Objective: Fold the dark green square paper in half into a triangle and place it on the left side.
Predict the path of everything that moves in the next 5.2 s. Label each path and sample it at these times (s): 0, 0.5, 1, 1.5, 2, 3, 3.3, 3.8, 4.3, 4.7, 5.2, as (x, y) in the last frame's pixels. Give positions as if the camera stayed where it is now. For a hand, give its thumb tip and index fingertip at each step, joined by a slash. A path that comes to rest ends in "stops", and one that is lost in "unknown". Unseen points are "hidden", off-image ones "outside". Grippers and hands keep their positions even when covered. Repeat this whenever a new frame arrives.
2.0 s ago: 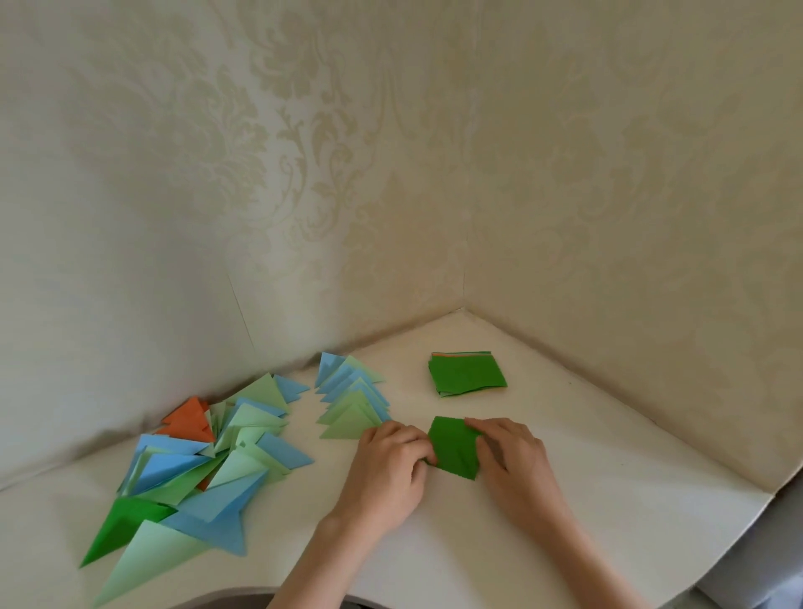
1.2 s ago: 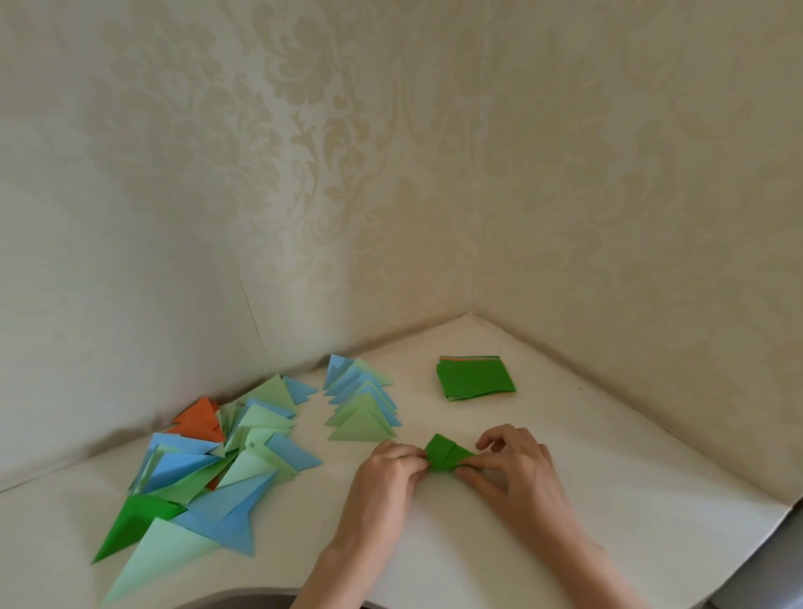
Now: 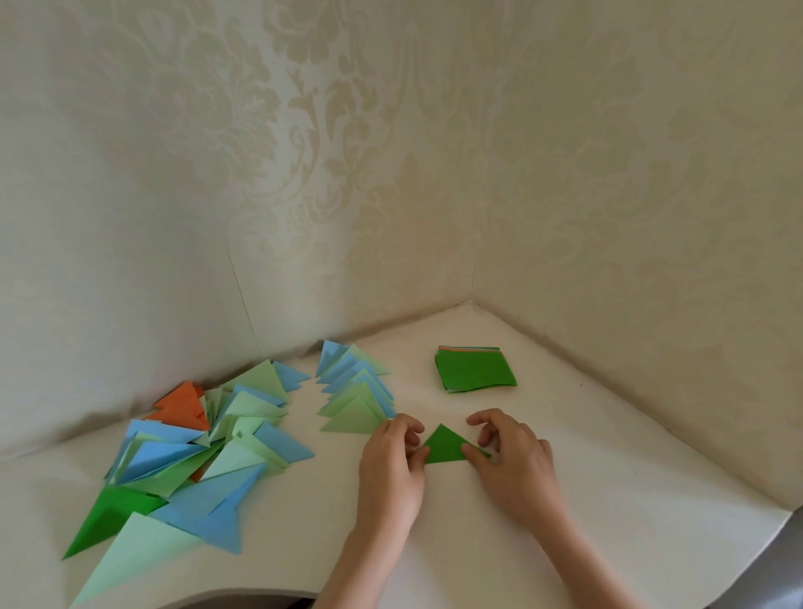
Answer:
dark green paper: (445, 446) (443, 446) (444, 445) (442, 447) (362, 438) (350, 437) stops
dark green paper: (474, 370) (474, 370) (474, 370) (474, 370) (464, 370) (459, 431) (475, 445) (471, 445) (468, 447) (471, 448) (463, 449)
left hand: (416, 446)/(423, 432) (408, 452)/(425, 441) (448, 440)/(432, 422) (432, 448)/(441, 417) (350, 438)/(355, 409) (420, 447)/(421, 429) (444, 484)/(444, 448) (463, 462)/(454, 446) (453, 459)/(455, 437) (433, 466)/(453, 448) (435, 470)/(446, 463)
right hand: (465, 444)/(468, 423) (458, 443)/(471, 426) (468, 440)/(471, 421) (464, 438)/(472, 428) (453, 397)/(466, 374) (469, 443)/(473, 441) (465, 482)/(467, 482) (466, 467)/(467, 445) (471, 468)/(468, 443) (466, 473)/(475, 466) (478, 471)/(480, 468)

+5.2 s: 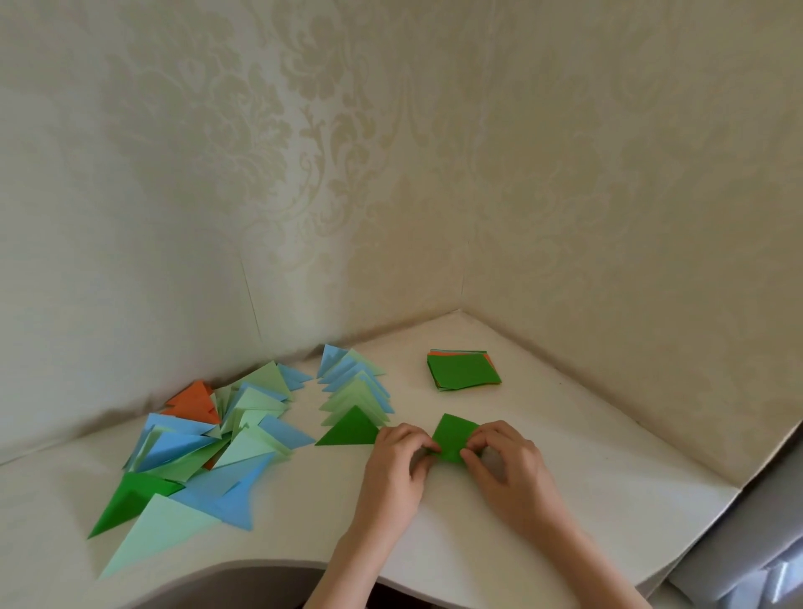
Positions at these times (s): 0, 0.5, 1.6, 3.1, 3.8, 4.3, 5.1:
dark green paper: (453, 438) (449, 440) (452, 439) (419, 449) (417, 448) (422, 450) (382, 427)
left hand: (428, 458)/(438, 451) (435, 453)/(437, 440) (418, 449)/(435, 438) (414, 460)/(410, 435) (396, 456)/(403, 437) (417, 459)/(408, 441) (390, 439)/(383, 413)
right hand: (466, 457)/(468, 454) (458, 464)/(464, 467) (467, 459)/(462, 441) (433, 456)/(446, 461) (432, 453)/(443, 444) (446, 454)/(445, 449) (456, 412)/(456, 397)

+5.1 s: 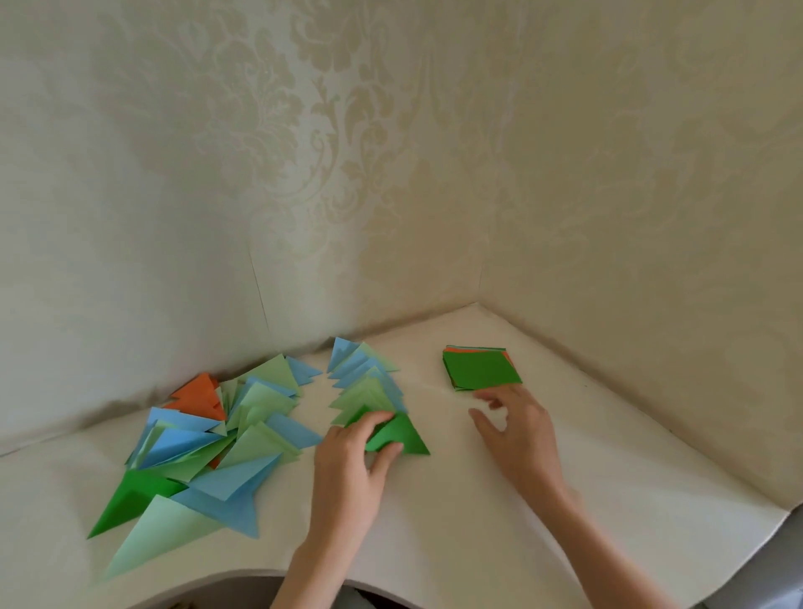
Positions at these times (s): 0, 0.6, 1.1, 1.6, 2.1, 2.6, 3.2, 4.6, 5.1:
dark green paper: (398, 437) (364, 433) (361, 440) stops
dark green paper: (481, 369) (469, 368) (479, 381) (483, 440) (481, 441) (479, 444) (478, 444) (471, 450) (477, 451)
left hand: (404, 443)/(396, 415) (365, 444)/(357, 419) (367, 437)/(358, 400) (447, 471)/(459, 437) (467, 460)/(466, 437) (451, 457)/(464, 441) (451, 467)/(464, 452) (456, 459)/(456, 435) (456, 457)/(469, 449)
right hand: (474, 415)/(474, 399) (461, 388)/(464, 389) (492, 388)/(492, 388) (475, 476)/(476, 475) (472, 465)/(475, 436) (485, 468)/(476, 443) (495, 463)/(498, 469) (476, 471)/(487, 461) (486, 474)/(483, 457)

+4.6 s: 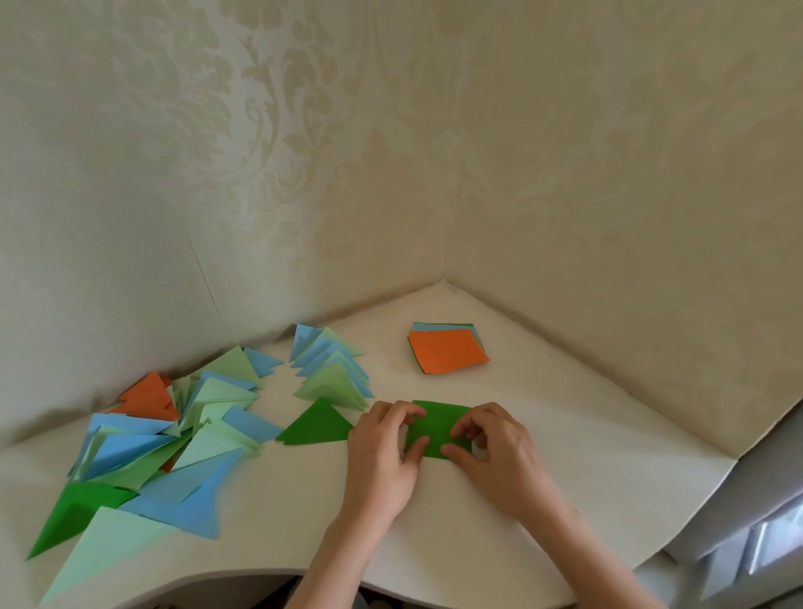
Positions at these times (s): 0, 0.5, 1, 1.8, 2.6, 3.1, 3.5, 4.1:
dark green paper: (438, 428) (444, 429) (433, 450) (407, 433) (405, 433) (409, 431) (417, 431) (324, 449)
left hand: (424, 439)/(423, 415) (423, 437)/(436, 428) (461, 484)/(440, 433) (376, 452)/(384, 440) (379, 437)/(378, 420) (387, 436)/(384, 423) (404, 424)/(406, 401) (308, 443)/(310, 418)
right hand: (444, 449)/(455, 438) (454, 451)/(451, 434) (453, 428)/(447, 419) (431, 436)/(435, 434) (421, 431)/(432, 418) (444, 433)/(439, 428) (444, 432)/(439, 428) (438, 388)/(440, 361)

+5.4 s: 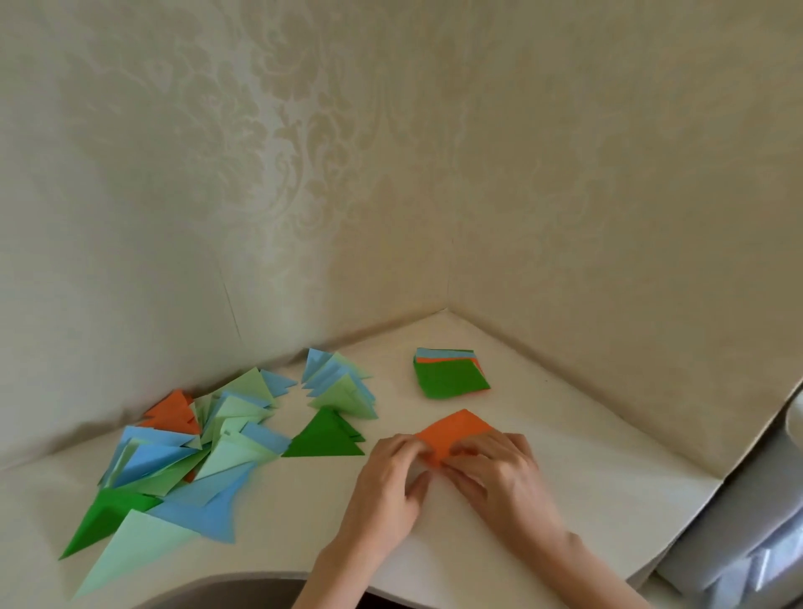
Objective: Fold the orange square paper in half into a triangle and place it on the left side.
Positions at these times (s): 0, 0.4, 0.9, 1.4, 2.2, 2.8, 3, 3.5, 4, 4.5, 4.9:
orange paper: (452, 434) (451, 438) (452, 438) (450, 439) (438, 440) (436, 443) (436, 443) (439, 446) (443, 454) (423, 454) (422, 447)
left hand: (425, 473)/(432, 454) (443, 467)/(438, 460) (445, 458)/(441, 448) (409, 460)/(433, 443) (421, 466)/(437, 461) (436, 456)/(434, 435) (430, 455)/(431, 433) (405, 449)/(423, 447) (460, 482)/(438, 454) (394, 475)/(402, 465) (426, 454)/(409, 438)
right hand: (447, 465)/(443, 465) (443, 473)/(446, 458) (440, 469)/(447, 448) (440, 478)/(450, 472) (451, 475)/(453, 467) (440, 462)/(462, 470) (437, 461)/(451, 450) (448, 464)/(446, 427) (480, 471)/(455, 444) (442, 471)/(442, 465) (430, 448)/(449, 454)

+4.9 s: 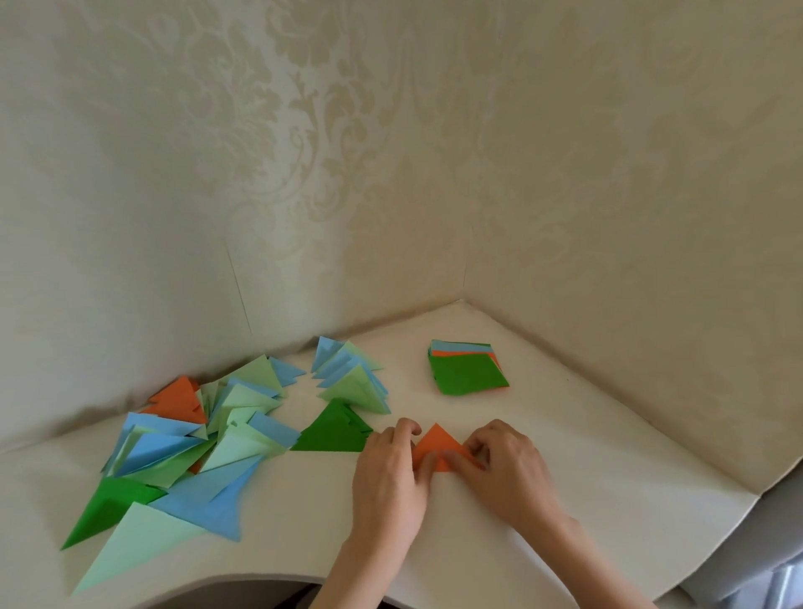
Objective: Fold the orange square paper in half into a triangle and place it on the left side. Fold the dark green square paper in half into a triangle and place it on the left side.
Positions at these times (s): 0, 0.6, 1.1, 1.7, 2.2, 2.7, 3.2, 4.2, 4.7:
orange paper: (438, 447) (437, 455) (437, 452) (437, 454) (359, 447) (350, 442) (372, 440) (346, 432) (346, 432)
dark green paper: (467, 373) (467, 373) (467, 373) (467, 373) (453, 373) (460, 374) (465, 392) (469, 439) (466, 444)
left hand: (441, 454)/(424, 436) (411, 456)/(414, 443) (439, 469)/(418, 445) (430, 461)/(431, 436) (340, 453)/(341, 426) (332, 447)/(324, 431) (380, 439)/(382, 419) (460, 463)/(459, 441) (438, 461)/(456, 442)
right hand: (446, 448)/(465, 455) (458, 457)/(462, 441) (467, 459)/(465, 446) (469, 460)/(466, 447) (442, 404)/(453, 378) (447, 398)/(448, 399) (471, 412)/(473, 406) (463, 467)/(468, 445) (483, 462)/(469, 452)

